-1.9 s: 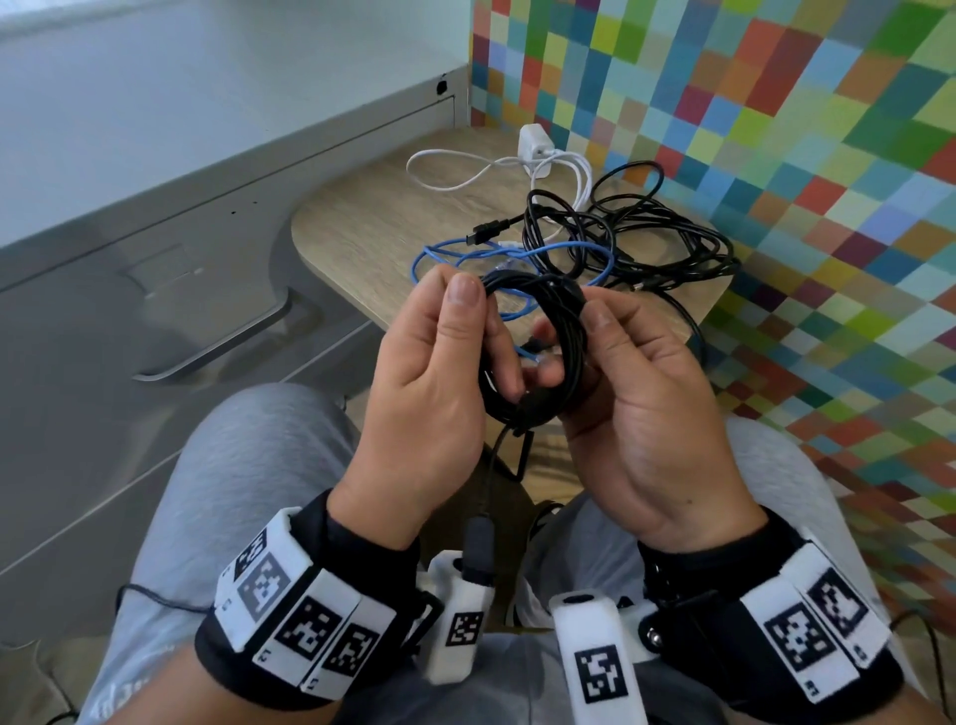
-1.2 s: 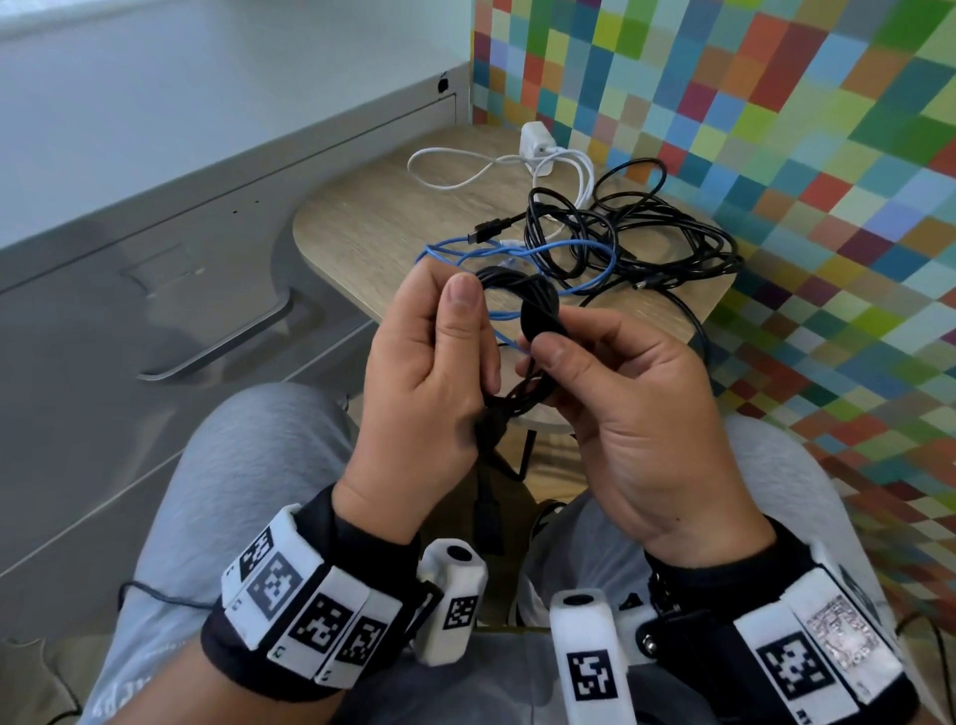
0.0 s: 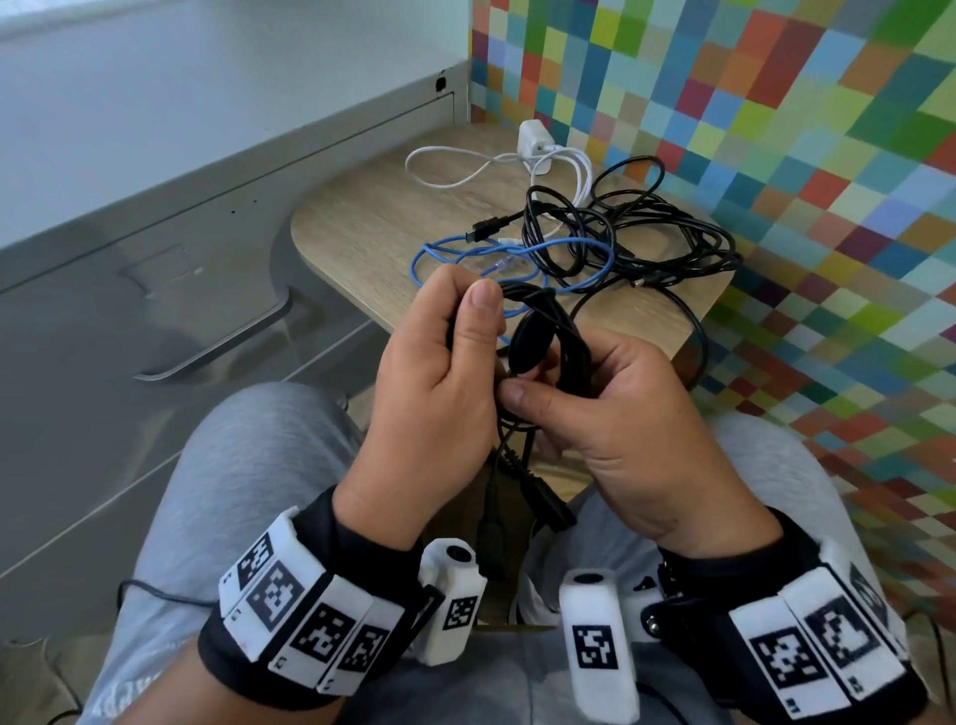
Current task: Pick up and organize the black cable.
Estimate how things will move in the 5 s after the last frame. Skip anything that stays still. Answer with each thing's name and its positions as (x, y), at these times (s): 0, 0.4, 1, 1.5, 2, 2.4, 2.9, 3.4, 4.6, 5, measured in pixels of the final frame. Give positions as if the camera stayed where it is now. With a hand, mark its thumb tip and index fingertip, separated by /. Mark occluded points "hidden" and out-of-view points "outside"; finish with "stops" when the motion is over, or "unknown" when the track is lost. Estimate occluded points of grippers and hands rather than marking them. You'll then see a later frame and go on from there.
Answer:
coiled black cable with inline switch: (532, 350) (502, 321) (523, 319) (536, 331) (530, 338) (523, 332) (521, 328) (555, 300) (697, 239) (606, 271)
left hand: (485, 278)/(495, 327) (435, 262)/(464, 314) (462, 274)/(488, 321) (487, 287)/(507, 325) (481, 292)/(504, 320) (466, 278)/(487, 314) (470, 278)/(491, 311) (468, 307)/(526, 313) (477, 326)/(495, 323) (596, 431)/(575, 452)
right hand: (501, 393)/(522, 388) (524, 378)/(526, 339) (520, 377)/(524, 329) (523, 387)/(519, 336) (521, 393)/(532, 347) (537, 361)/(545, 350) (543, 355)/(537, 340) (583, 325)/(577, 320) (697, 274)/(704, 271) (611, 298)/(627, 297)

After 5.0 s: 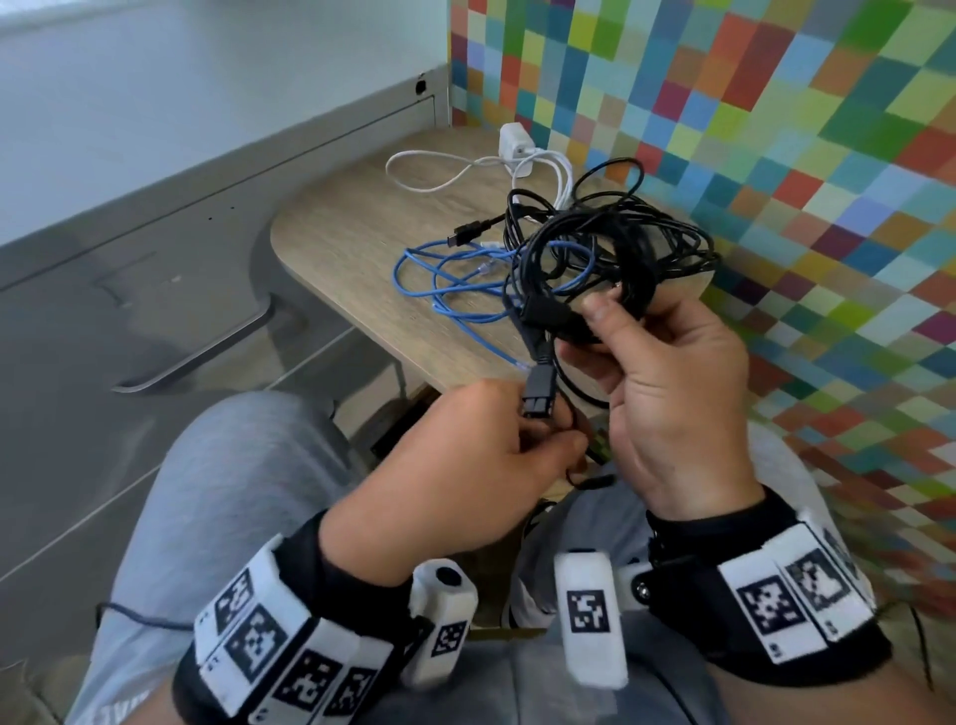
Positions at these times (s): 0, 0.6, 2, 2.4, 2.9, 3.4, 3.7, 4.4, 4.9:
coiled black cable with inline switch: (586, 275) (543, 291) (474, 305) (513, 332) (506, 331) (507, 331) (521, 333) (505, 335) (506, 318)
left hand: (579, 434)/(558, 455) (555, 367)/(563, 377) (461, 313)/(469, 335) (503, 339)/(495, 356) (511, 339)/(502, 355) (511, 335)/(511, 341) (514, 343)/(510, 349) (522, 357)/(516, 355) (497, 330)/(498, 342)
right hand: (591, 301)/(606, 300) (546, 327)/(563, 336) (560, 358)/(532, 338) (604, 309)/(567, 318) (555, 338)/(550, 318) (544, 329)/(544, 315) (566, 310)/(570, 286) (541, 349)/(513, 340) (532, 358)/(551, 258)

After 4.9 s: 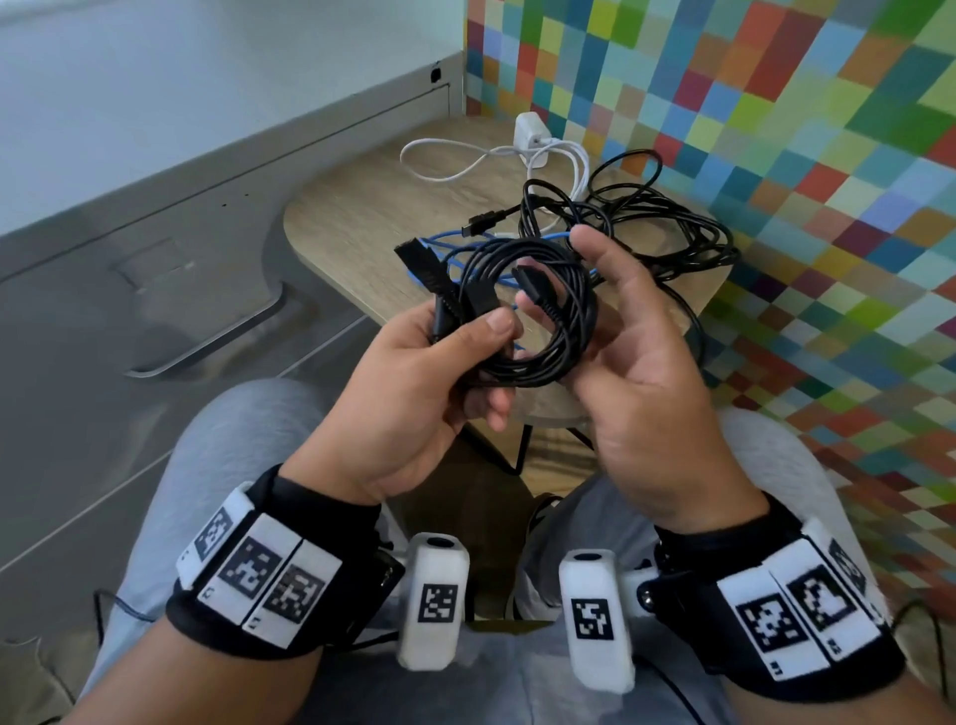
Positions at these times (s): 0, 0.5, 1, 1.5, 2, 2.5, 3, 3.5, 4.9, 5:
coiled black cable with inline switch: (523, 308) (540, 332) (480, 271) (423, 239) (447, 247) (471, 273) (535, 304) (535, 310) (517, 296) (520, 298)
left hand: (514, 319)/(514, 332) (527, 341)/(536, 339) (465, 280)/(480, 303) (416, 253)/(439, 272) (467, 293)/(456, 267) (493, 323)/(478, 295) (544, 371)/(525, 340) (530, 342)/(524, 327) (475, 302)/(503, 276) (480, 304)/(507, 282)
right hand: (548, 350)/(570, 248) (546, 345)/(554, 274) (530, 346)/(517, 329) (612, 303)/(606, 301) (573, 333)/(582, 307) (582, 318)/(624, 269) (558, 325)/(609, 296) (594, 316)/(567, 298) (549, 339)/(533, 312) (546, 341)/(530, 309)

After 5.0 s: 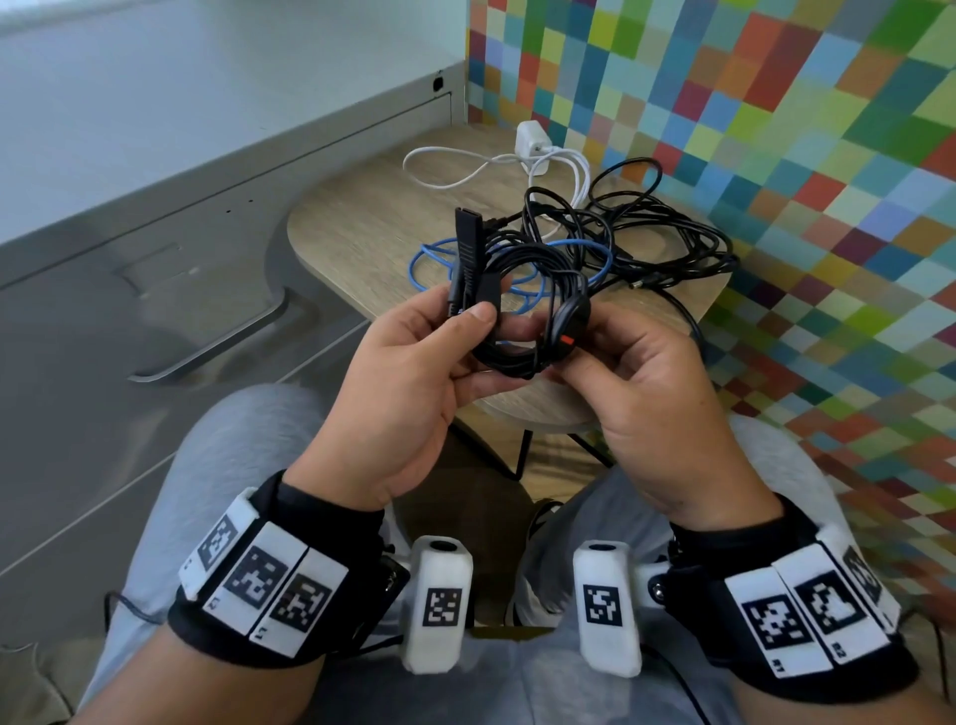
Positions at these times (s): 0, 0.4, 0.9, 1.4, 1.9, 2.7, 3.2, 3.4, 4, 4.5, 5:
coiled black cable with inline switch: (523, 305) (522, 311) (509, 306) (500, 302) (515, 304) (488, 295) (446, 267) (447, 264) (533, 292) (564, 324) (505, 288)
left hand: (483, 311)/(509, 289) (488, 314)/(514, 292) (474, 314)/(499, 294) (469, 310)/(493, 293) (493, 327)/(511, 308) (471, 300)/(493, 307) (434, 279)/(458, 285) (443, 282)/(463, 279) (521, 337)/(540, 324) (532, 343)/(553, 342) (460, 291)/(491, 299)
right hand: (548, 347)/(533, 317) (565, 341)/(551, 298) (571, 357)/(550, 309) (540, 352)/(550, 299) (542, 355)/(547, 299) (571, 337)/(568, 308) (574, 338)/(569, 317) (542, 362)/(554, 311) (563, 323)/(585, 322) (572, 325)/(581, 287) (563, 340)/(566, 312)

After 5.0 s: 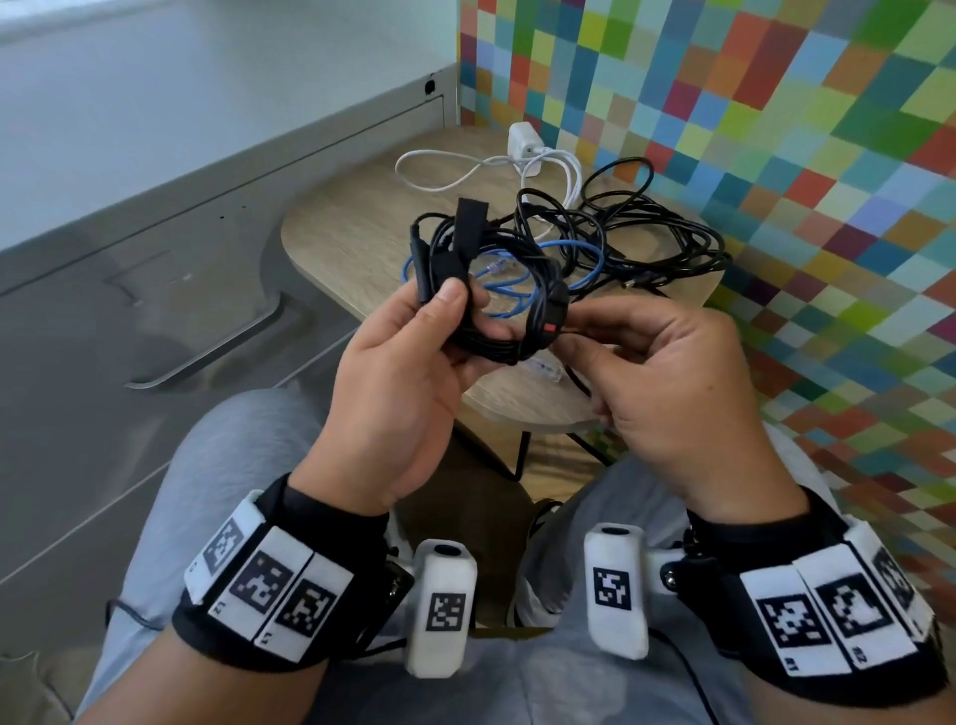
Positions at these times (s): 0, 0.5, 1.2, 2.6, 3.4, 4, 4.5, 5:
coiled black cable with inline switch: (496, 290) (496, 291) (515, 315) (557, 299) (519, 293) (519, 301) (511, 299) (519, 304)
left hand: (451, 293)/(481, 301) (474, 304)/(498, 298) (523, 336)/(473, 236) (491, 316)/(478, 316) (424, 267)/(430, 287) (467, 301)/(453, 267) (453, 290)/(447, 262) (467, 297)/(453, 263)
right hand: (555, 340)/(557, 312) (570, 340)/(549, 303) (545, 337)/(551, 361) (588, 311)/(588, 324) (551, 331)/(562, 315) (550, 333)/(554, 300) (536, 339)/(548, 297) (534, 345)/(545, 294)

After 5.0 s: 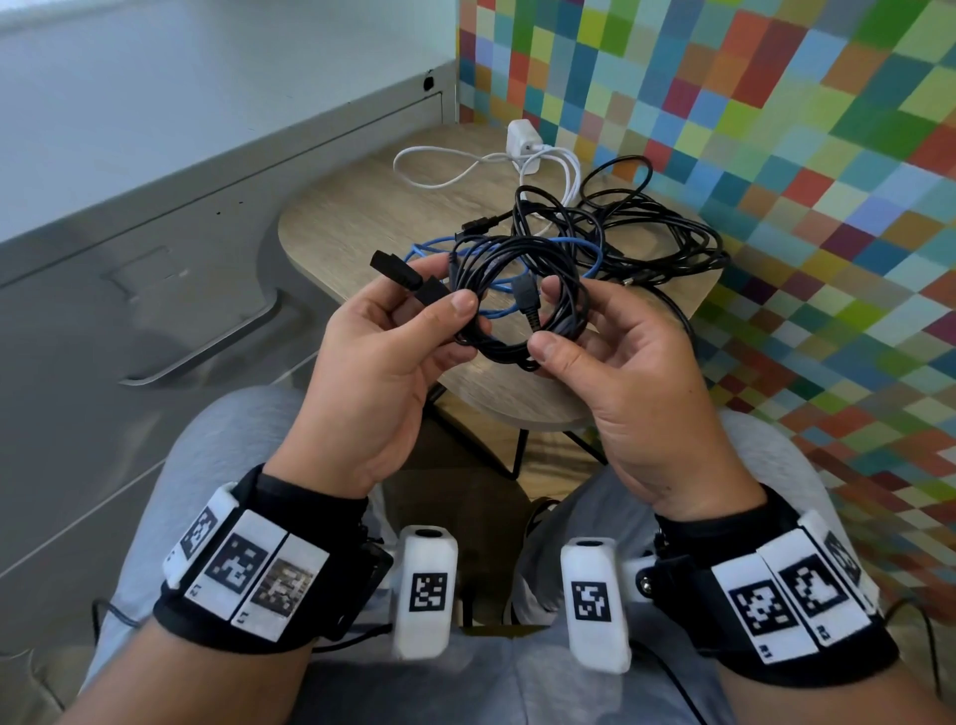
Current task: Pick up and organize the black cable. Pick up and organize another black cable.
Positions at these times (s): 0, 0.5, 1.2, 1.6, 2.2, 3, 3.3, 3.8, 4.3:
coiled black cable with inline switch: (517, 300) (454, 255) (350, 209) (350, 207) (359, 204) (345, 204) (347, 211) (347, 216) (406, 164)
left hand: (464, 293)/(451, 260) (410, 252)/(394, 233) (326, 186)/(291, 186) (308, 183)/(293, 192) (365, 234)/(366, 214) (348, 227)/(351, 207) (318, 222)/(332, 183) (357, 248)/(352, 224) (357, 160)/(384, 169)
right hand: (532, 342)/(544, 291) (546, 334)/(560, 286) (466, 351)/(467, 307) (468, 357)/(466, 314) (467, 359)/(465, 318) (471, 356)/(468, 316) (469, 357)/(466, 316) (469, 354)/(467, 315) (509, 305)/(505, 268)

